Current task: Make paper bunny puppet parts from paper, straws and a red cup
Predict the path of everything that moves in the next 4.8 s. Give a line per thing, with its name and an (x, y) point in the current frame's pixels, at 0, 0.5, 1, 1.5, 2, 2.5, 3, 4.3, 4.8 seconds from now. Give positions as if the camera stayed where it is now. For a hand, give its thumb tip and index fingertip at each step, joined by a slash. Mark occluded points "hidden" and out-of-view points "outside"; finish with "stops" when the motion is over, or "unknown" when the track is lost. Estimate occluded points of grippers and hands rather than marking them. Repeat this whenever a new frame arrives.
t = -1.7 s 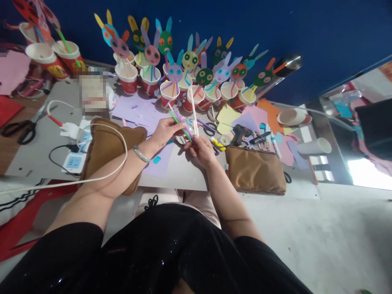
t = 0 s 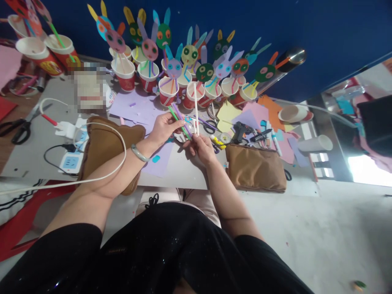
long white straw: (197, 109) (195, 110) (191, 110) (209, 106) (223, 108) (187, 112) (187, 114) (183, 114) (175, 112)
short white straw piece: (194, 127) (192, 129) (190, 129) (200, 124) (203, 124) hidden hidden hidden hidden
left hand: (190, 121)/(184, 119) (193, 127)/(187, 124) (191, 124)/(183, 123) (193, 127)/(187, 124) (191, 126)/(185, 124) (193, 130)/(186, 128) (190, 128)/(187, 128) (195, 129)/(190, 131) (190, 116)/(185, 121)
right hand: (193, 132)/(189, 143) (192, 133)/(187, 144) (190, 136)/(187, 144) (197, 130)/(191, 133) (208, 126)/(200, 122) (186, 137)/(182, 145) (187, 138)/(180, 145) (187, 139)/(182, 145) (190, 138)/(190, 138)

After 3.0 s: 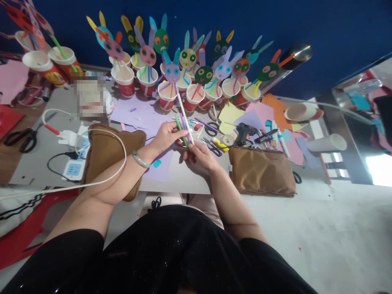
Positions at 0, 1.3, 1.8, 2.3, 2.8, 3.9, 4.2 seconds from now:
long white straw: (186, 118) (181, 119) (174, 116) (176, 118) (175, 116) stops
left hand: (190, 132)/(187, 132) (195, 133)/(191, 135) (189, 120)/(185, 124) (192, 124)/(188, 125) (187, 122)/(187, 123) (189, 124)/(187, 125) (192, 126)/(189, 128)
right hand: (187, 142)/(180, 149) (187, 143)/(182, 149) (190, 142)/(191, 141) (194, 139)/(193, 142) (193, 138)/(195, 142) (196, 136)/(194, 138) (194, 138)/(193, 141)

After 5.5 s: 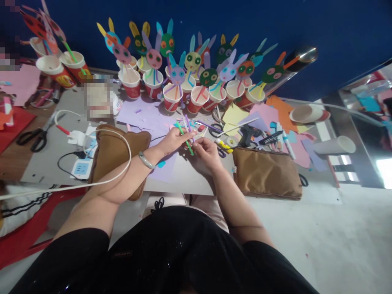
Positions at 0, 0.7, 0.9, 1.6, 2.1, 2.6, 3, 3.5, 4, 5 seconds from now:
green and purple straws: (187, 136) (189, 134) (192, 133) (189, 151) (196, 154) (192, 159) (192, 157) (193, 157) (191, 156) (192, 160)
left hand: (200, 132)/(195, 139) (197, 129)/(197, 136) (193, 132)/(195, 136) (198, 146)/(194, 152) (205, 154)/(202, 158) (205, 152)/(203, 158) (204, 152)/(202, 158) (205, 153)/(202, 159) (202, 149)/(202, 154) (203, 151)/(204, 155)
right hand: (193, 142)/(194, 147) (193, 142)/(195, 145) (196, 140)/(199, 144) (195, 148)/(197, 147) (204, 141)/(205, 133) (200, 143)/(198, 139) (197, 143)/(198, 138) (198, 143)/(197, 139) (195, 142)/(196, 138) (198, 141)/(198, 144)

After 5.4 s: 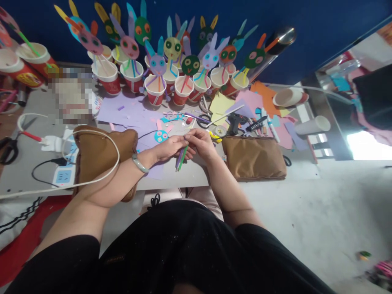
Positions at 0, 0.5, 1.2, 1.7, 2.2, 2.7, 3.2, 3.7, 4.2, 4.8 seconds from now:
green and purple straws: (183, 154) (177, 142) (171, 136) (171, 138) (175, 130) (172, 114) (173, 122) (169, 118) (173, 124) (169, 127)
roll of clear tape: (220, 131) (221, 131) (233, 110) (256, 143) (233, 162) (225, 155) (214, 143) (195, 125) (196, 120) hidden
rectangular brown fabric pouch: (254, 158) (254, 158) (254, 158) (254, 158) (251, 161) (225, 165) stops
brown cushion with dark edging: (105, 161) (105, 161) (105, 161) (105, 161) (105, 161) (105, 161) (109, 173) (111, 170) stops
left hand: (190, 142)/(192, 146) (181, 129)/(184, 132) (175, 125)/(179, 125) (172, 124)/(176, 123) (183, 120)/(187, 123) (177, 100)/(182, 103) (178, 106)/(183, 109) (172, 103)/(175, 103) (179, 115)/(181, 116) (175, 117)/(177, 117)
right hand: (184, 135)/(188, 139) (219, 129)/(220, 126) (242, 99)/(223, 107) (242, 136)/(245, 141) (229, 161)/(230, 164) (158, 188)/(162, 179) (127, 194)/(129, 196) (209, 103)/(190, 123) (196, 112)/(194, 108) (196, 174)/(203, 170)

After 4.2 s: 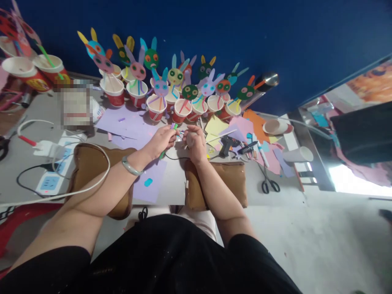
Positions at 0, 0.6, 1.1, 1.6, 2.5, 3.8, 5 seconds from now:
green and purple straws: (169, 140) (164, 142) (164, 143) (166, 142) (175, 136) (170, 133) (168, 131)
roll of clear tape: (190, 140) hidden hidden (223, 201) (191, 143) (182, 137) (183, 140)
left hand: (176, 132)/(177, 134) (172, 134)/(173, 134) (173, 135)/(174, 135) (175, 134)/(176, 135) (187, 142)/(184, 137) (180, 138)/(177, 139) (175, 135)/(174, 134)
right hand: (191, 132)/(190, 128) (187, 191)/(194, 188) (212, 214)/(207, 217) (212, 204)/(209, 199) (209, 129)/(185, 123) (173, 146)/(182, 130) (177, 145)/(179, 130)

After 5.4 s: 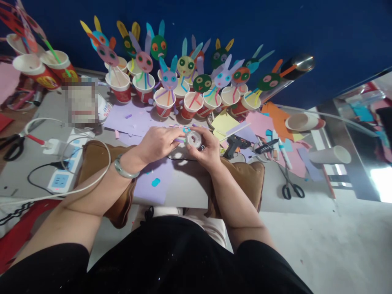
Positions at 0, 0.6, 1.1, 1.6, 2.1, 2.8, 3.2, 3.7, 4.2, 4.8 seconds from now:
green and purple straws: (179, 137) (176, 131) (176, 137) (178, 137) (177, 136) (175, 135) (175, 136) (172, 130) (177, 138) (180, 141)
roll of clear tape: (194, 140) (194, 138) (193, 139) (193, 139) (194, 138) (193, 138) (190, 135) (178, 138) (178, 153) (181, 153)
left hand: (178, 139)/(184, 136) (182, 135)/(183, 133) (180, 137)/(183, 136) (178, 141)/(180, 137) (181, 140)/(178, 140) (180, 137)/(181, 138) (177, 137)/(176, 140) (178, 135)/(175, 136) (181, 140)/(178, 144) (183, 142)/(180, 144)
right hand: (186, 145)/(187, 130) (188, 142)/(188, 128) (186, 143)/(186, 129) (185, 143)/(185, 129) (187, 141)/(185, 128) (184, 142)/(187, 127) (184, 139)/(186, 127) (178, 146)/(180, 132) (178, 145)/(180, 141) (181, 144)/(185, 146)

